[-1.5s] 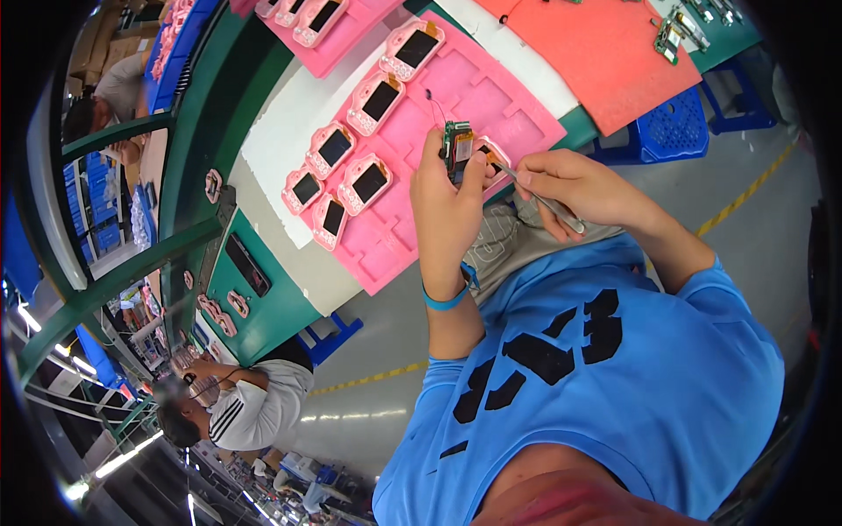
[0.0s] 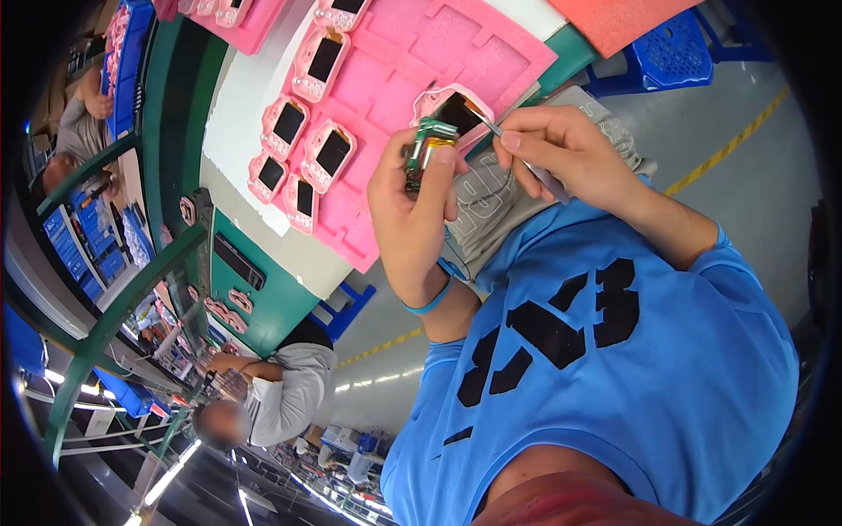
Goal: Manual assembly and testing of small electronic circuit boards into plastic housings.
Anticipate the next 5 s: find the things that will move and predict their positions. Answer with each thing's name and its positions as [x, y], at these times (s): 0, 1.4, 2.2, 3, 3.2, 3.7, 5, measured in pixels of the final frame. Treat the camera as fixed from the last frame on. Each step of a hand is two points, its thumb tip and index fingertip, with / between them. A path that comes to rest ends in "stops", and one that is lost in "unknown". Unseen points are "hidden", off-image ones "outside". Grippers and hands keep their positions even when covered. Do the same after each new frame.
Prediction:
metal tweezers: [524, 155] [531, 139] [467, 82] [499, 57] [538, 55] hidden hidden
green circuit board with battery: [430, 151] [429, 140] [424, 163] [372, 180] [339, 247] [193, 109] [145, 305]
pink housing with screen: [454, 116] [439, 120] [426, 167] [371, 178] [338, 246] [193, 109] [145, 306]
green circuit board with battery: hidden hidden outside outside outside outside [530, 53]
left hand: [443, 150]/[429, 127] [468, 130]/[460, 115] [383, 140]/[394, 105] [457, 130]/[394, 90] [450, 158]/[387, 112] [197, 126]/[178, 124] [477, 236]/[440, 179]
right hand: [506, 141]/[508, 168] [527, 147]/[509, 140] [468, 111]/[443, 85] [488, 80]/[459, 49] [536, 69]/[517, 47] outside [535, 9]/[527, 3]

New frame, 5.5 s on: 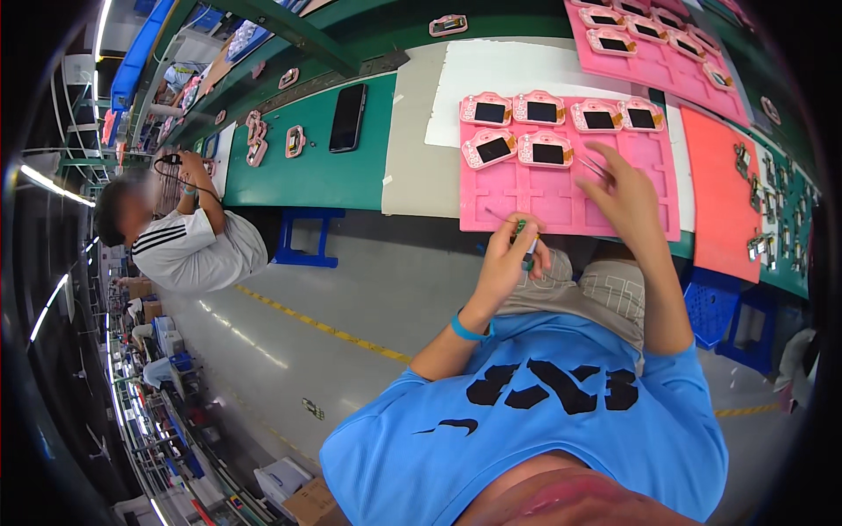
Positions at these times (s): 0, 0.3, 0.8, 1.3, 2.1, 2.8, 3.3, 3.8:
metal tweezers: [596, 168] [574, 149] [612, 185] [611, 189] [632, 209] [636, 220] [630, 239] [622, 259]
green circuit board with battery: [524, 242] [518, 254] [401, 181] [329, 112] [564, 195] [590, 195] [601, 200] [589, 191]
pink housing with screen: [545, 151] [546, 147] [579, 170] [576, 172] [597, 201] [607, 198] stops
left hand: [535, 229]/[547, 231] [530, 246]/[542, 250] [424, 175]/[418, 166] [362, 109]/[329, 115] [580, 202]/[579, 207] [604, 208]/[598, 203] [609, 214]/[607, 200] [601, 211]/[600, 197]
right hand: [584, 184]/[589, 154] [561, 168]/[564, 136] [593, 198]/[595, 158] [593, 203]/[595, 163] [611, 233]/[609, 186] [605, 237]/[606, 185] [612, 232]/[616, 193] [622, 246]/[605, 255]

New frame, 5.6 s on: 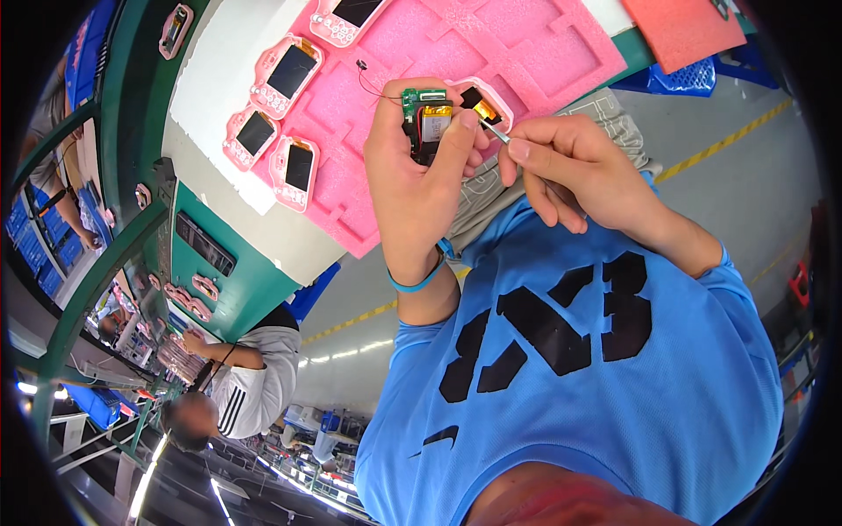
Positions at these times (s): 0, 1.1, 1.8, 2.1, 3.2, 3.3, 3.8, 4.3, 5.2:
metal tweezers: [507, 139] [515, 138] [525, 144] [528, 145] [495, 52] [498, 54] [541, 17] [533, 12] [625, 6]
green circuit board with battery: [428, 124] [438, 144] [460, 149] [461, 147] [472, 61] [478, 59] [496, 20] [491, 22] outside
pink housing with screen: [480, 108] [473, 115] [485, 116] [488, 114] [488, 64] [487, 61] [499, 55] [497, 51] [508, 50]
left hand: [471, 115]/[451, 92] [469, 134]/[451, 109] [481, 149]/[474, 126] [490, 143]/[487, 129] [488, 99]/[432, 40] [492, 98]/[442, 34] [504, 97]/[457, 47] [490, 90]/[474, 67] [519, 92]/[466, 56]
right hand: [512, 146]/[510, 187] [521, 149]/[523, 185] [530, 154]/[523, 152] [537, 156]/[531, 158] [519, 60]/[483, 38] [520, 56]/[484, 35] [531, 44]/[496, 18] [526, 40]/[486, 5] [600, 11]/outside

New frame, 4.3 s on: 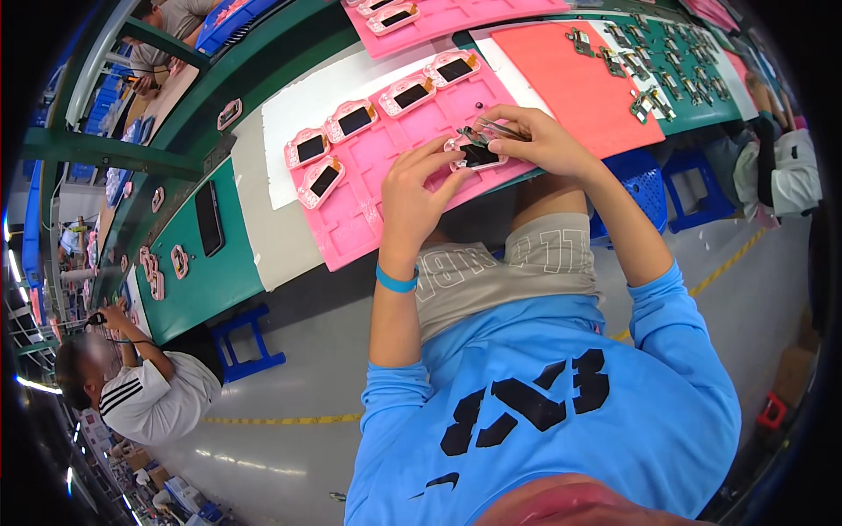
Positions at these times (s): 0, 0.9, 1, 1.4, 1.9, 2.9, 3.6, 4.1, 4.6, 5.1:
metal tweezers: [503, 130] [562, 127] [568, 127] [486, 144] [488, 145] [517, 133] [492, 146] [523, 144] [557, 71] [579, 19]
green circuit board with battery: [479, 138] [528, 123] [530, 129] [523, 121] [523, 121] [489, 131] [471, 147] [280, 114] [245, 85] [245, 85]
pink housing with screen: [476, 153] [471, 143] [471, 141] [463, 146] [462, 149] [461, 147] [461, 146] [278, 111] [245, 85] [245, 85]
left hand: [464, 175]/[459, 159] [484, 184]/[456, 149] [486, 180]/[458, 147] [484, 173]/[461, 143] [484, 173]/[461, 145] [489, 175]/[454, 133] [490, 172]/[453, 133] [290, 140]/[274, 120] [239, 119]/[228, 102] [458, 84]/[454, 79]
right hand: [495, 148]/[477, 123] [544, 130]/[530, 117] [562, 139]/[550, 128] [483, 162]/[483, 152] [481, 165]/[483, 158] [503, 143]/[497, 122] [495, 157]/[474, 132] [518, 159]/[516, 143] [584, 92]/[581, 83] [567, 28]/[575, 32]

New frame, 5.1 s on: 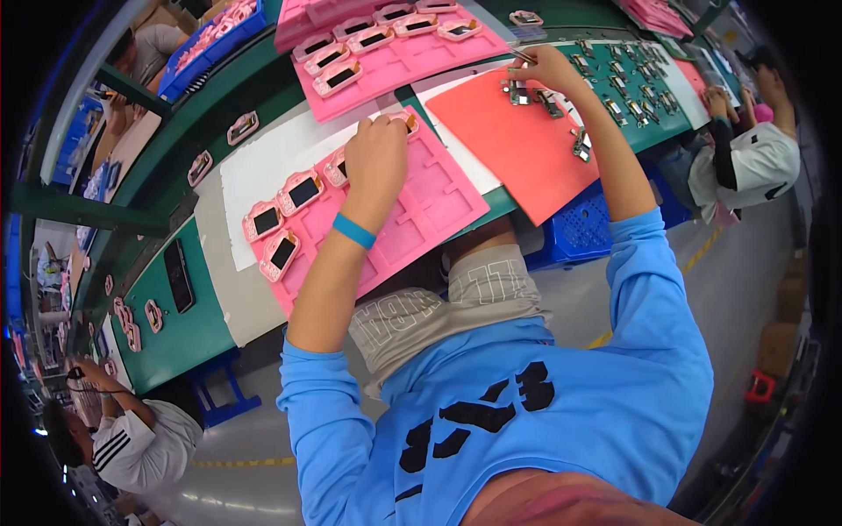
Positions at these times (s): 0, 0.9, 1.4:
metal tweezers: [522, 57] [548, 98] [505, 188]
pink housing with screen: [400, 126] [421, 151] [421, 151]
green circuit board with battery: [518, 92] [516, 118] [477, 229]
left hand: [401, 141]/[397, 136] [496, 223]/[482, 183] [416, 287]/[415, 253]
right hand: [509, 67]/[519, 70] [531, 99]/[526, 112] [491, 207]/[484, 208]

